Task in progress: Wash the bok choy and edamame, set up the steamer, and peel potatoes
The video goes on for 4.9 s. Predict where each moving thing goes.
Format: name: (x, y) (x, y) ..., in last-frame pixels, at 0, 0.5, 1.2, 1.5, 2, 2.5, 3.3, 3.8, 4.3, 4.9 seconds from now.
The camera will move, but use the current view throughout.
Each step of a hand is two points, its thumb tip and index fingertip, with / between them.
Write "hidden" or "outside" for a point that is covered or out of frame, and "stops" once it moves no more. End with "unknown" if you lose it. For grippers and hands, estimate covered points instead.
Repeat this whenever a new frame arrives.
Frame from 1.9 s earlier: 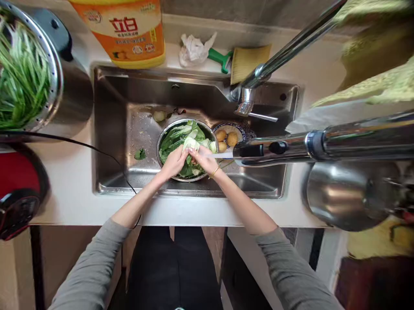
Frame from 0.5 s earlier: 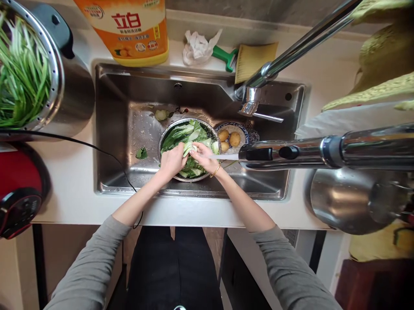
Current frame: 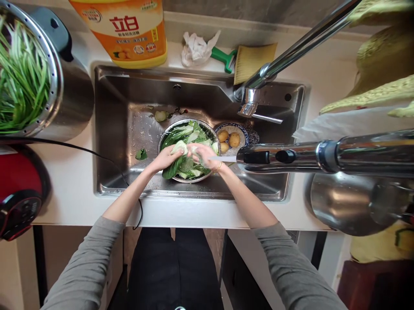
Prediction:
left hand: (185, 150)/(183, 153) (189, 153)/(188, 150) (185, 156)/(183, 161) (182, 150)/(183, 156) (178, 148)/(175, 158) (193, 149)/(194, 144) (174, 140)/(174, 144) (189, 163)/(188, 139) (184, 159)/(183, 151) (187, 153)/(186, 141)
right hand: (194, 145)/(186, 147) (187, 150)/(186, 144) (192, 153)/(188, 157) (196, 147)/(194, 141) (191, 153)/(189, 151) (190, 153)/(194, 151) (205, 143)/(204, 147) (190, 163)/(195, 140) (189, 159)/(187, 154) (190, 176)/(191, 153)

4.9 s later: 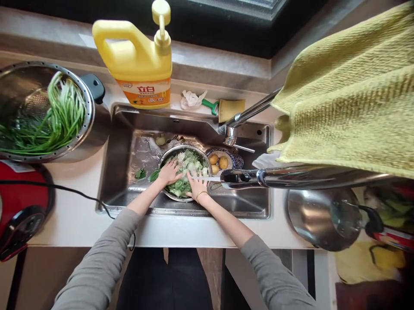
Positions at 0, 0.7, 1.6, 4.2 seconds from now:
pile of loose bok choy leaves: (184, 173) (181, 171) (182, 170) (200, 184)
left hand: (183, 174)/(182, 163) (183, 140)/(184, 144) (180, 172)/(181, 167) outside/(412, 122)
right hand: (185, 195)/(187, 173) (186, 184)/(190, 168) (197, 181)/(194, 177) outside

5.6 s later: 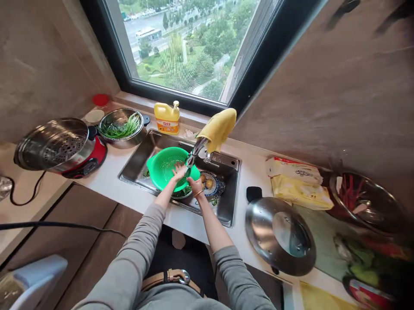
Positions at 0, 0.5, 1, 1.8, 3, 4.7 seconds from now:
pile of loose bok choy leaves: (181, 190) (174, 178) (179, 179) (148, 158) (146, 167) (146, 167)
green plastic colander: (168, 168) (152, 149) (148, 164) (150, 163) (146, 169) (145, 168)
left hand: (187, 169)/(185, 165) (147, 167)/(150, 168) (141, 178)/(140, 182) (137, 175)/(137, 178) (132, 179)/(131, 181) (131, 180)/(132, 182)
right hand: (187, 175)/(192, 181) (172, 173)/(180, 167) (176, 181)/(177, 178) (148, 161)/(153, 152) (176, 178)/(178, 172) (169, 170)/(172, 169)

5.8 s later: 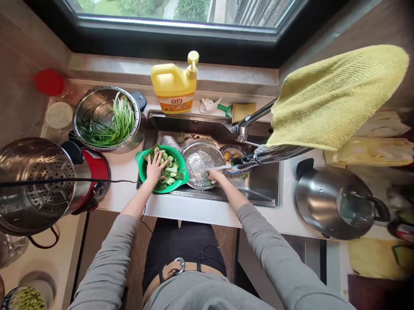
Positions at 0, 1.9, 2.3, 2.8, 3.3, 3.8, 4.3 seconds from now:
whole head of bok choy: hidden outside outside (179, 217) (166, 223) (167, 225) (175, 218)
left hand: (165, 177)/(169, 159) (368, 216)/(359, 202) outside/(381, 218) (186, 220)/(187, 216) (168, 231)/(170, 222) (178, 227)/(172, 224) (181, 222)/(182, 222)
right hand: (204, 170)/(203, 168) outside outside unknown

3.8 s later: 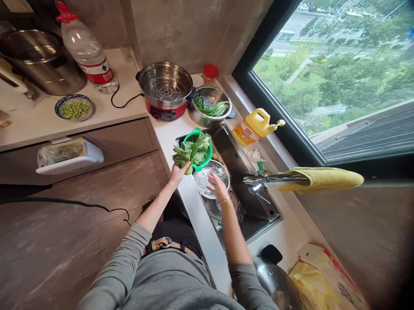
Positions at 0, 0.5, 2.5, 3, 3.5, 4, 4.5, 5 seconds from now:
whole head of bok choy: (187, 155) (192, 159) (217, 176) (225, 175) (231, 182) (214, 171) (224, 166) (212, 167)
left hand: (190, 162)/(187, 159) (192, 164)/(192, 165) (206, 176)/(208, 175) (215, 173)/(218, 174) unknown
right hand: (213, 177)/(212, 175) (200, 167)/(198, 168) (228, 184)/(219, 182) (224, 176)/(216, 177) (231, 186)/(228, 185) (225, 183)/(224, 182) unknown

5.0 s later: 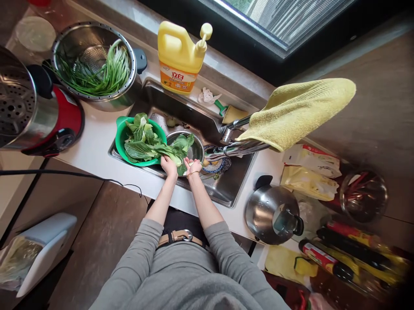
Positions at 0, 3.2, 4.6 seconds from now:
whole head of bok choy: (173, 152) (183, 147) (184, 148)
left hand: (166, 153)/(171, 158) (176, 152)/(178, 156) (180, 155)/(183, 162)
right hand: (197, 156)/(190, 155) (186, 155)/(184, 160) (193, 154)/(191, 162)

